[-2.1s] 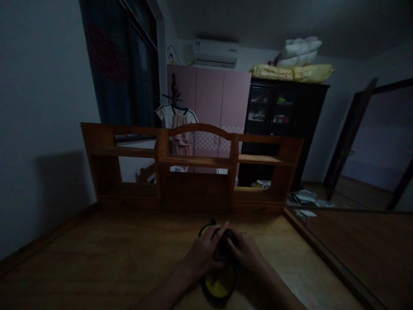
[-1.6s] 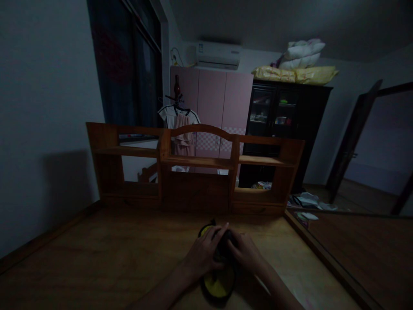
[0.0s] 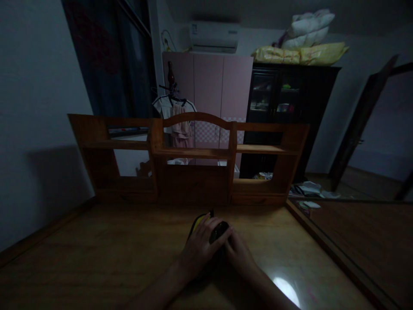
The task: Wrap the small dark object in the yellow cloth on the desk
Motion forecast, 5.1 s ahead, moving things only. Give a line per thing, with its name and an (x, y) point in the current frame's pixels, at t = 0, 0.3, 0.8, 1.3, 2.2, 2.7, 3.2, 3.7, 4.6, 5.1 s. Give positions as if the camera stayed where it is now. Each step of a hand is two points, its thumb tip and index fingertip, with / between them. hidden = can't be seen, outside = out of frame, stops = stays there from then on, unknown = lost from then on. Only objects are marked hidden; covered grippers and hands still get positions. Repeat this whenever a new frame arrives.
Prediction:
yellow cloth with dark trim: (208, 252) (207, 251) (208, 255) (209, 262) (207, 265) (206, 265) (206, 263) (207, 260) (211, 259) (213, 258)
left hand: (214, 239)/(231, 232) (215, 239)/(231, 231) (215, 240)/(231, 230) (221, 245)/(231, 229) (219, 245)/(232, 231) (219, 244)/(231, 230) (219, 242)/(230, 229) (210, 240)/(222, 221) (215, 247)/(232, 226) (213, 245)/(231, 227)
right hand: (223, 235)/(219, 228) (224, 234)/(219, 232) (225, 234)/(220, 232) (226, 234)/(224, 234) (222, 235)/(219, 229) (223, 236)/(220, 232) (224, 235)/(221, 233) (222, 237)/(220, 220) (231, 229)/(226, 229) (230, 230)/(227, 225)

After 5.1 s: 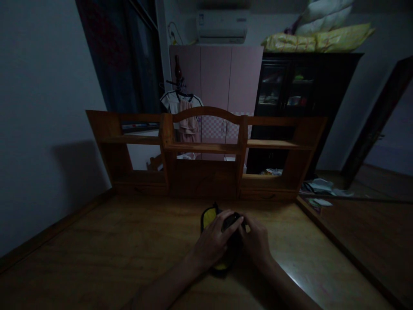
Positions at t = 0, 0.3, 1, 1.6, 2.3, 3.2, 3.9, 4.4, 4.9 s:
left hand: (223, 236)/(241, 220) (222, 232)/(234, 216) (221, 233)/(239, 220) (222, 233)/(235, 217) (223, 234)/(233, 216) (221, 234)/(221, 216) (223, 232)/(230, 215) stops
right hand: (240, 222)/(236, 218) (234, 220)/(230, 221) (235, 226)/(230, 218) (237, 225)/(231, 221) (238, 225)/(238, 227) (231, 227)/(225, 225) (234, 228)/(229, 220) (236, 227)/(231, 222) (239, 229)/(235, 224)

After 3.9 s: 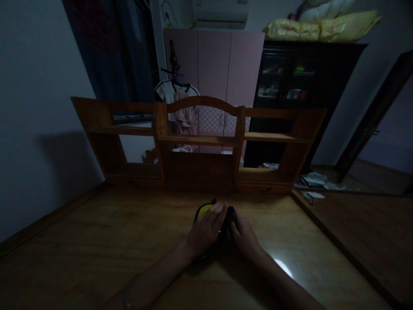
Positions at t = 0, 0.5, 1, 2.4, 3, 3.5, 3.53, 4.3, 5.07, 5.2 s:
left hand: (218, 223)/(226, 207) (219, 223)/(227, 205) (219, 224)/(226, 205) (223, 226)/(222, 199) (226, 231)/(228, 205) (222, 230)/(231, 208) (221, 230)/(231, 208) (224, 232)/(232, 208) (223, 235)/(233, 209) (224, 236)/(233, 210)

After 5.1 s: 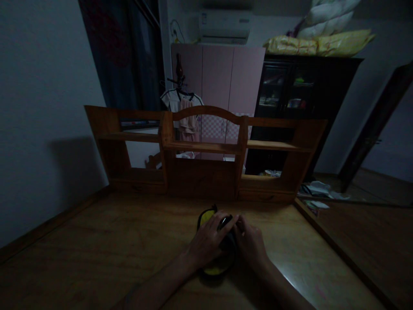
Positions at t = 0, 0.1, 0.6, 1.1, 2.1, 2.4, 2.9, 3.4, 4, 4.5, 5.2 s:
small dark glossy glass cup: (225, 229) (225, 229) (225, 229) (226, 229) (221, 220) (222, 221) (222, 222) (223, 226) (224, 225) (223, 225) (226, 235)
left hand: (226, 244)/(236, 218) (227, 246)/(236, 218) (228, 247)/(236, 218) (228, 246)/(236, 218) (228, 231)/(219, 201) (229, 231)/(221, 202) (227, 232)/(220, 200) (230, 239)/(223, 205) (232, 239)/(224, 207) (230, 241)/(223, 209) (232, 250)/(231, 215)
right hand: (235, 224)/(233, 222) (235, 224)/(233, 222) (236, 224)/(234, 221) (237, 222)/(234, 220) (234, 224)/(225, 219) (231, 225)/(225, 218) (232, 224)/(229, 213) (234, 222)/(223, 220) (234, 221)/(226, 216) (233, 226)/(227, 210) (234, 219)/(225, 219)

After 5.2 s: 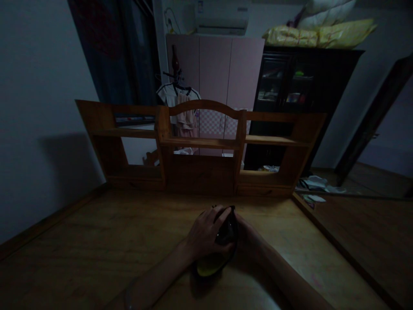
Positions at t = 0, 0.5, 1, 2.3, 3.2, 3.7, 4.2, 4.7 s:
small dark glossy glass cup: (224, 229) (222, 226) (220, 222) (219, 224) (215, 224) (214, 220) (219, 222) (222, 223)
left hand: (230, 243)/(229, 210) (230, 240)/(223, 206) (226, 236)/(220, 207) (221, 233)/(222, 212) (213, 236)/(214, 208) (215, 229)/(213, 205) (225, 237)/(219, 207) (228, 241)/(221, 208)
right hand: (233, 214)/(223, 213) (233, 219)/(225, 211) (230, 224)/(226, 216) (228, 222)/(226, 221) (228, 233)/(224, 216) (222, 241)/(221, 217) (225, 227)/(222, 216) (229, 219)/(222, 214)

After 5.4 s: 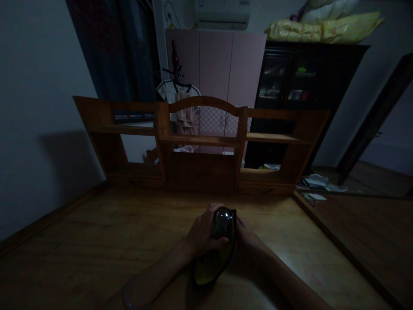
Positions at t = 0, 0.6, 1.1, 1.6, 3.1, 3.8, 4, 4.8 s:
small dark glossy glass cup: (223, 223) (223, 223) (223, 224) (222, 223) (217, 215) (216, 218) (217, 219) (218, 221)
left hand: (229, 243)/(222, 207) (230, 244)/(223, 207) (230, 245)/(223, 207) (229, 241)/(222, 206) (223, 225)/(218, 201) (219, 223)/(220, 206) (221, 227)/(221, 206) (220, 227)/(221, 205)

